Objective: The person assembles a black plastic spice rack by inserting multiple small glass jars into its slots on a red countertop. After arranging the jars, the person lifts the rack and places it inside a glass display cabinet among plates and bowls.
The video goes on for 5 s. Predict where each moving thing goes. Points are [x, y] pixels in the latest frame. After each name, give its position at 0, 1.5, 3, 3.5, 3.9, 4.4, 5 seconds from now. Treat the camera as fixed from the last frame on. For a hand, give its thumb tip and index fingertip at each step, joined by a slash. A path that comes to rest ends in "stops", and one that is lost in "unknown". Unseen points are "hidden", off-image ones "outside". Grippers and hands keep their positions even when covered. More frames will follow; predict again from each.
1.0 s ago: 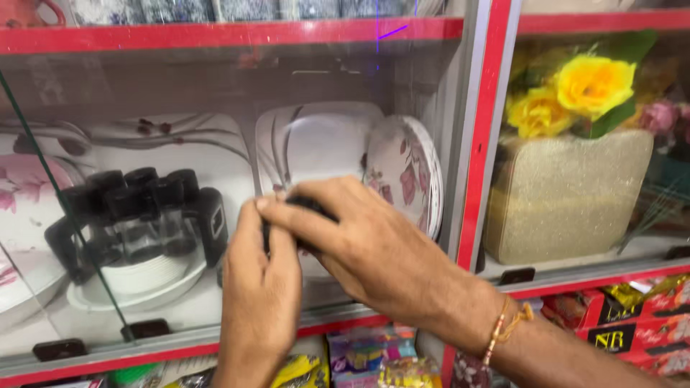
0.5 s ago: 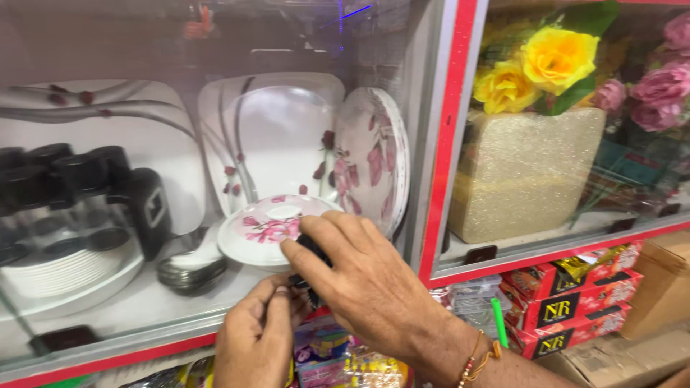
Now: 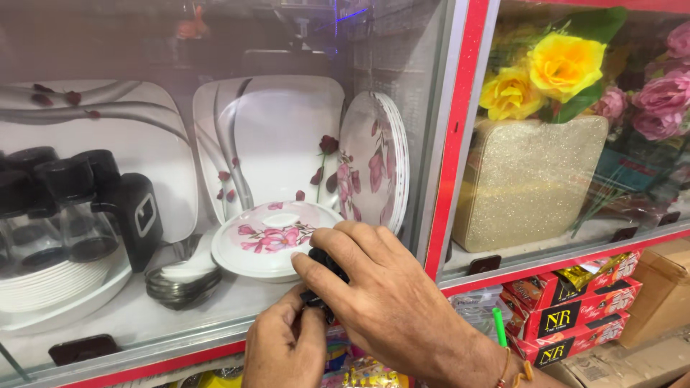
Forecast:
black cleaning cloth: [322, 280] [73, 123] [85, 164] [181, 302] [264, 150] [321, 212] [329, 260]
left hand: [314, 304]/[322, 282] [96, 126]/[48, 88] [78, 361]/[65, 297] [159, 321]/[159, 278] [268, 282]/[274, 248] [300, 272]/[290, 234] [260, 333]/[253, 288]
right hand: [335, 302]/[305, 257] [250, 232]/[231, 212] [162, 209]/[106, 157] [208, 275]/[178, 260] [316, 175]/[289, 153] [357, 229]/[342, 213] [378, 286]/[340, 251]

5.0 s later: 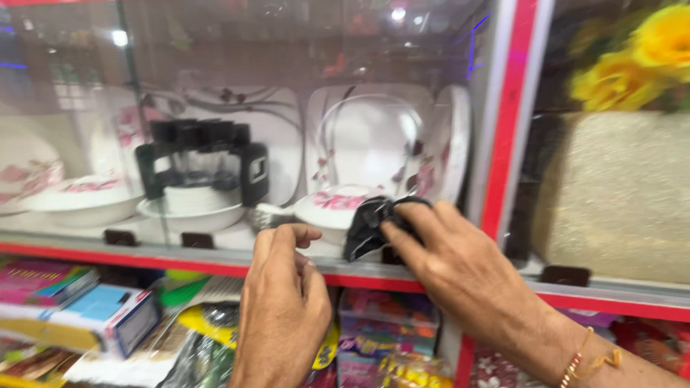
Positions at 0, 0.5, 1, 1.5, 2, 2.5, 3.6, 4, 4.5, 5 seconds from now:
black cleaning cloth: [378, 224] [185, 208] [290, 250] [126, 225] [77, 223] [77, 217] [31, 192] hidden hidden hidden
left hand: [307, 264]/[311, 228] [179, 278]/[168, 246] [242, 289]/[233, 257] [126, 289]/[112, 246] [88, 262]/[82, 231] [89, 242]/[67, 221] [58, 204]/[12, 183] [232, 340]/[219, 312] [223, 340]/[195, 285] [131, 277]/[76, 171]
right hand: [422, 263]/[389, 218] [199, 245]/[192, 227] [332, 282]/[299, 245] [148, 267]/[119, 221] [90, 267]/[32, 213] [75, 271]/[47, 222] [73, 224]/[41, 175] [182, 329]/[165, 301] [184, 295]/[172, 277] [151, 257]/[95, 185]

